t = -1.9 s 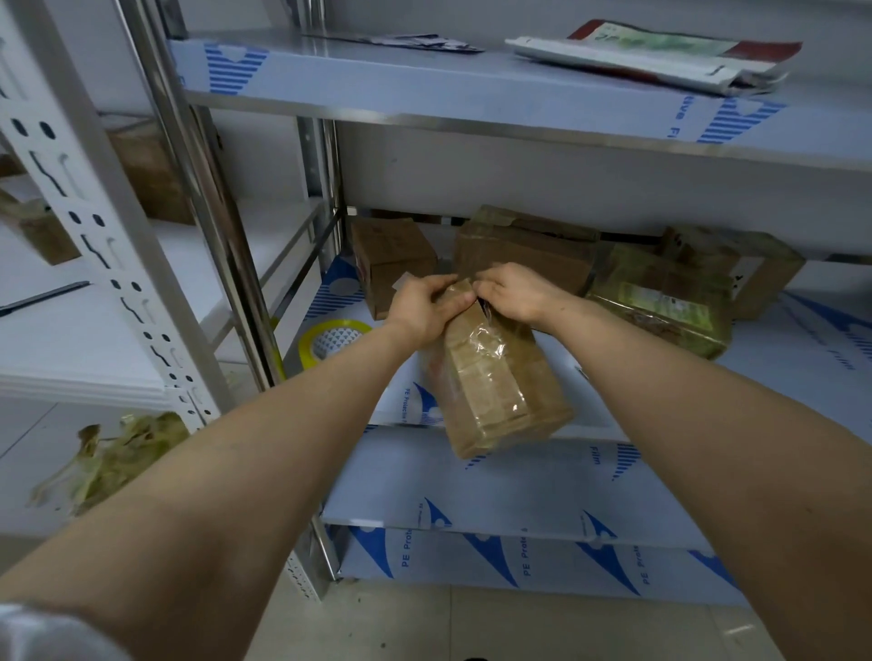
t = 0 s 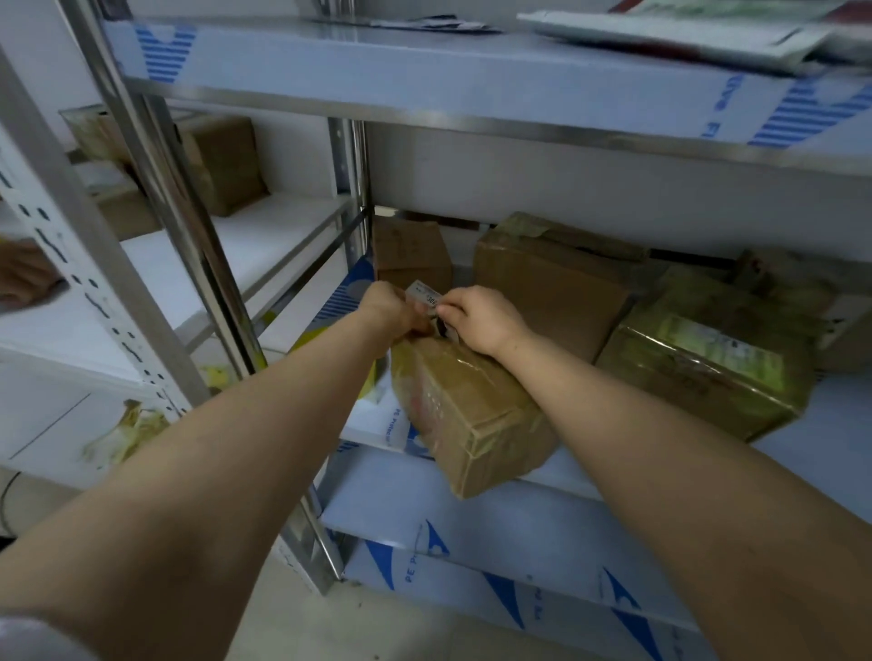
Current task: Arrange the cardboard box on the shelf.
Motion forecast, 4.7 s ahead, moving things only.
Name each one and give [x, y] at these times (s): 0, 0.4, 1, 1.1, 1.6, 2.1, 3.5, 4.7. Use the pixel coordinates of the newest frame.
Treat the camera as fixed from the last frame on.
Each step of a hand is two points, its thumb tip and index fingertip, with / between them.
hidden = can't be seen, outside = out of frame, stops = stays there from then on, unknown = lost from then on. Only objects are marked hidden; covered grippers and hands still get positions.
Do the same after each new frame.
taped cardboard box with red print: [474, 406] [478, 399] [463, 350] [464, 353] [463, 358] [463, 360] [461, 360] [487, 343]
yellow tape roll: [334, 357] [334, 357] [334, 357] [334, 357] [334, 357] [334, 357] [320, 367] [251, 353]
left hand: [433, 326]/[424, 316] [442, 302]/[427, 310] [417, 294]/[398, 305] [415, 296]/[404, 306] [425, 303]/[427, 278] [422, 303]/[442, 282] [352, 312]/[361, 311] [291, 316]/[268, 325]
right hand: [439, 303]/[435, 308] [444, 323]/[462, 282] [467, 292]/[459, 289] [467, 288]/[460, 281] [459, 297]/[465, 296] [455, 296]/[466, 299] [489, 294]/[506, 279] [283, 355]/[278, 344]

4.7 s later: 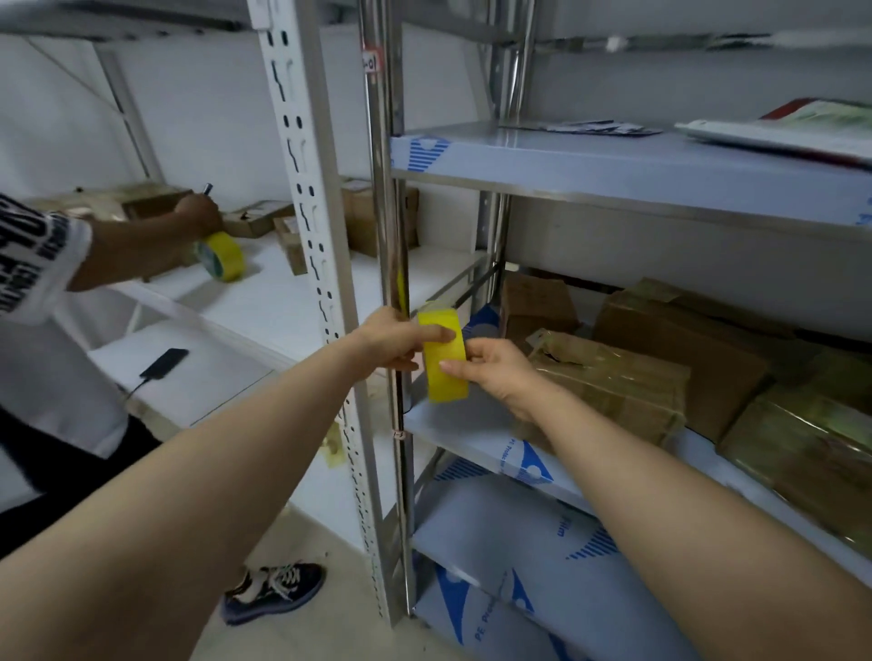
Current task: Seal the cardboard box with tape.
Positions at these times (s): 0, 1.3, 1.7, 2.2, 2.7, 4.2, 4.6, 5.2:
taped cardboard box with red print: [606, 393] [606, 393] [608, 406] [593, 412] [630, 410] [630, 410] [630, 410] [607, 390]
yellow tape roll: [443, 354] [520, 418] [525, 384] [523, 382] [507, 392] [807, 451] [762, 393] [737, 362]
left hand: [455, 337]/[432, 343] [450, 298]/[451, 313] [496, 268]/[506, 284] [491, 264]/[499, 276] [467, 271]/[468, 281] unknown
right hand: [442, 367]/[438, 359] [500, 344]/[493, 365] [547, 343]/[535, 359] [562, 354]/[568, 354] [485, 369]/[487, 382] [713, 350]/[718, 388] [669, 321]/[698, 343] [656, 313]/[674, 327]

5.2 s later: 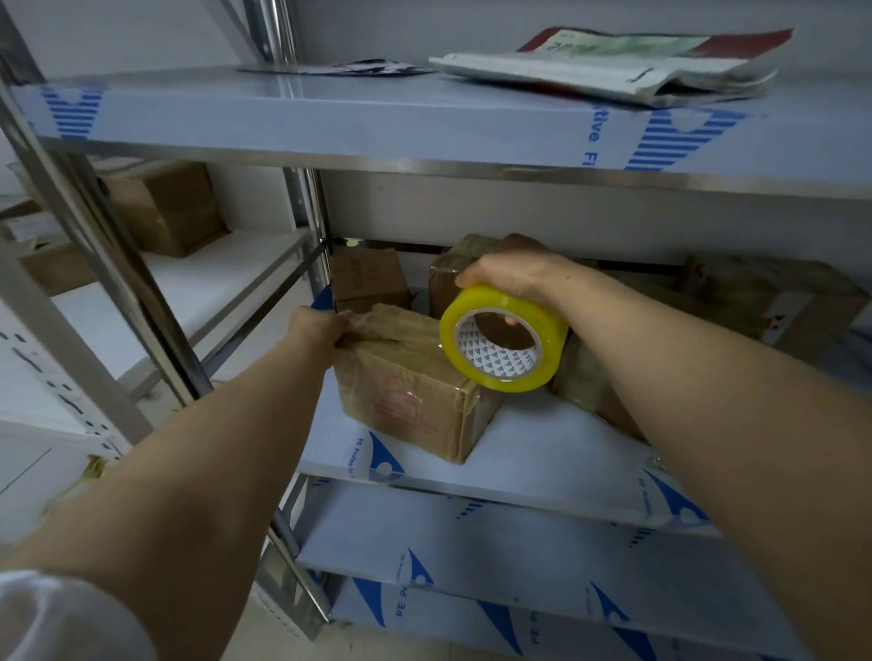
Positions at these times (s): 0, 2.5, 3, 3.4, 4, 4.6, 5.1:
taped cardboard box with red print: [413, 382] [439, 384] [429, 381] [421, 379] [416, 387] [425, 381] [426, 378]
yellow tape roll: [503, 339] [551, 404] [536, 395] [529, 417] [504, 443] [509, 435] [521, 428]
left hand: [347, 320]/[332, 320] [373, 318]/[352, 310] [384, 297]/[366, 308] [394, 304]/[374, 305] [485, 316]/[425, 292] [451, 299]/[407, 286] [413, 280]/[385, 289]
right hand: [455, 281]/[473, 294] [516, 336]/[525, 366] [496, 330]/[506, 355] [493, 363]/[492, 389] [477, 408]/[482, 427] [485, 402]/[490, 422] [499, 396]/[502, 415]

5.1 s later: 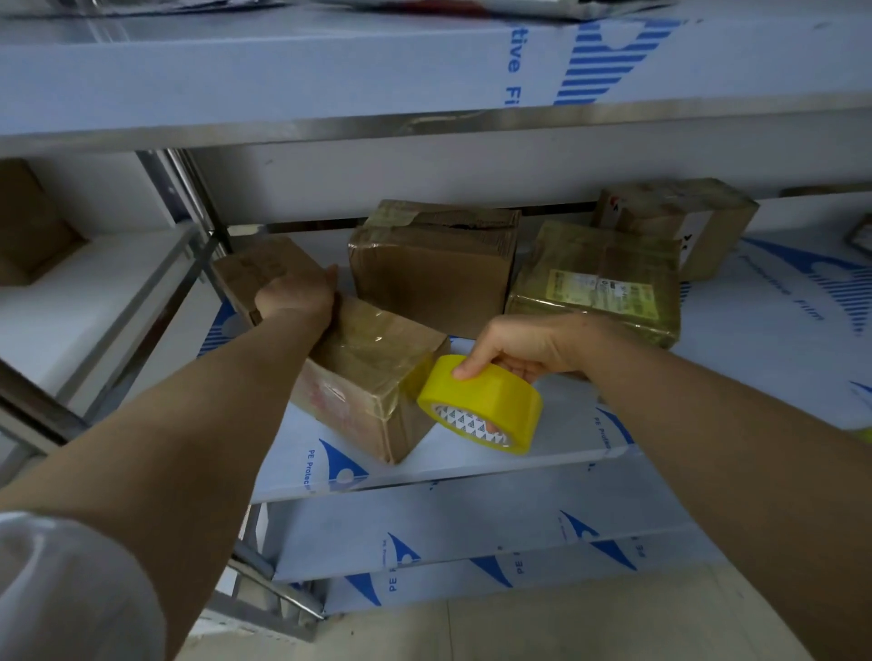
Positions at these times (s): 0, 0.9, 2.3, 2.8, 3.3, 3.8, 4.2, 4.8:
taped cardboard box with red print: [368, 377] [364, 379] [353, 377] [398, 380] [388, 362] [378, 362] [385, 357] [382, 356]
yellow tape roll: [480, 405] [477, 388] [476, 401] [455, 310] [383, 272] [424, 371] [430, 450] [426, 437]
left hand: [330, 264]/[300, 279] [383, 291]/[339, 293] [412, 377]/[395, 344] [368, 294]/[370, 307] [332, 261]/[334, 262] [321, 265]/[335, 268] [328, 272]/[337, 276] [367, 235]/[352, 245]
right hand: [450, 376]/[457, 395] [442, 342]/[449, 360] [447, 347]/[457, 367] [454, 237]/[431, 282] [359, 193]/[366, 238] [361, 269]/[384, 307] [409, 381]/[410, 432] [410, 371]/[410, 414]

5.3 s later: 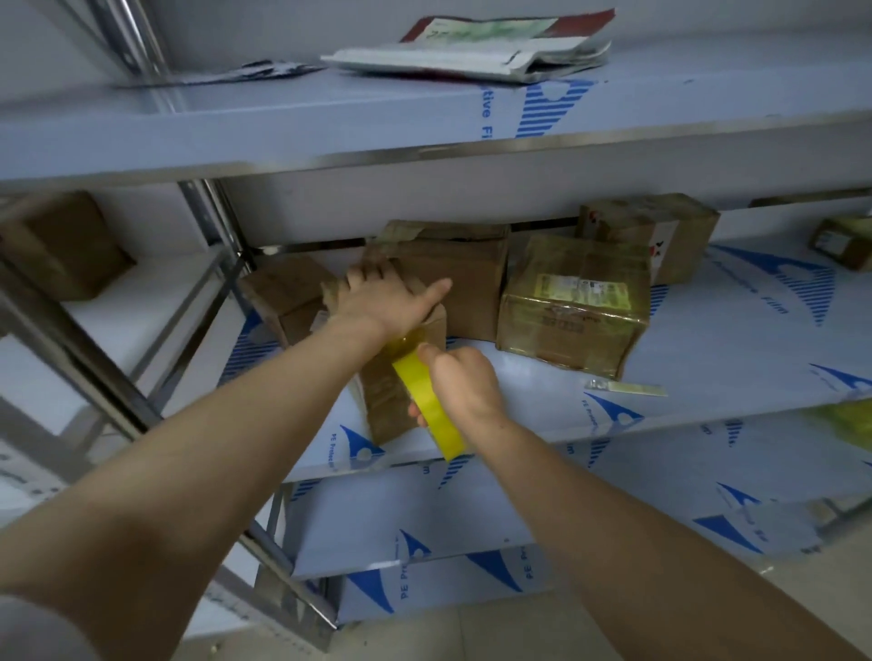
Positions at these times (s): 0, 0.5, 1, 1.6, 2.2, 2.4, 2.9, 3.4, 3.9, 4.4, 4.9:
taped cardboard box with red print: [392, 357] [389, 352] [396, 376] [387, 381] [385, 387] [386, 384] [391, 384] [397, 381] [399, 385] [404, 387] [387, 387]
yellow tape roll: [432, 405] [433, 405] [417, 318] [339, 293] [387, 321] [432, 355] [452, 417] [460, 464] [449, 465] stops
left hand: [451, 283]/[386, 255] [368, 275]/[352, 269] [321, 307]/[339, 320] [305, 302]/[322, 313] [302, 316]/[308, 320] [312, 312]/[317, 316] [323, 309]/[324, 312] [325, 310]/[328, 316] [385, 291]/[360, 302] [400, 298]/[378, 303] [437, 353]/[403, 317]
right hand: [417, 346]/[415, 379] [431, 343]/[427, 377] [419, 287]/[394, 301] [317, 262]/[322, 273] [347, 260]/[365, 279] [377, 285]/[411, 315] [410, 331]/[461, 365] [423, 392]/[467, 427] [418, 405]/[451, 438] [420, 400]/[448, 432] [419, 400]/[450, 413]

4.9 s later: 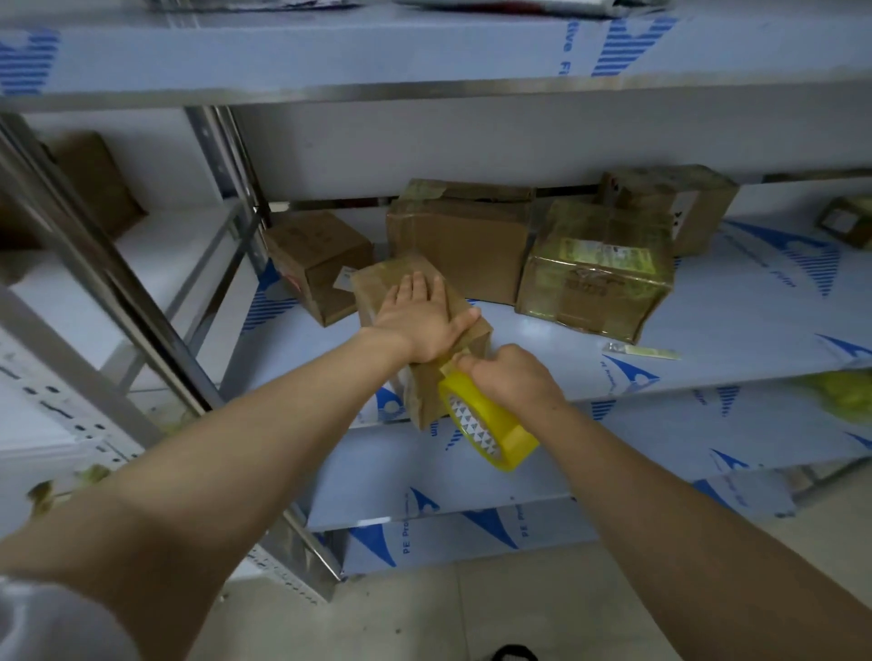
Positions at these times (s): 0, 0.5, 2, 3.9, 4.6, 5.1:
yellow tape roll: [488, 418] [483, 416] [489, 406] [446, 326] [460, 385] [461, 380]
left hand: [473, 308]/[435, 273] [480, 312]/[425, 273] [467, 297]/[425, 294] [352, 247]/[356, 258] [427, 228]/[397, 243] [396, 226]/[380, 236]
right hand: [458, 351]/[483, 367] [453, 344]/[478, 368] [458, 341]/[485, 355] [384, 242]/[425, 290] [429, 333]/[475, 376] [431, 330]/[474, 371]

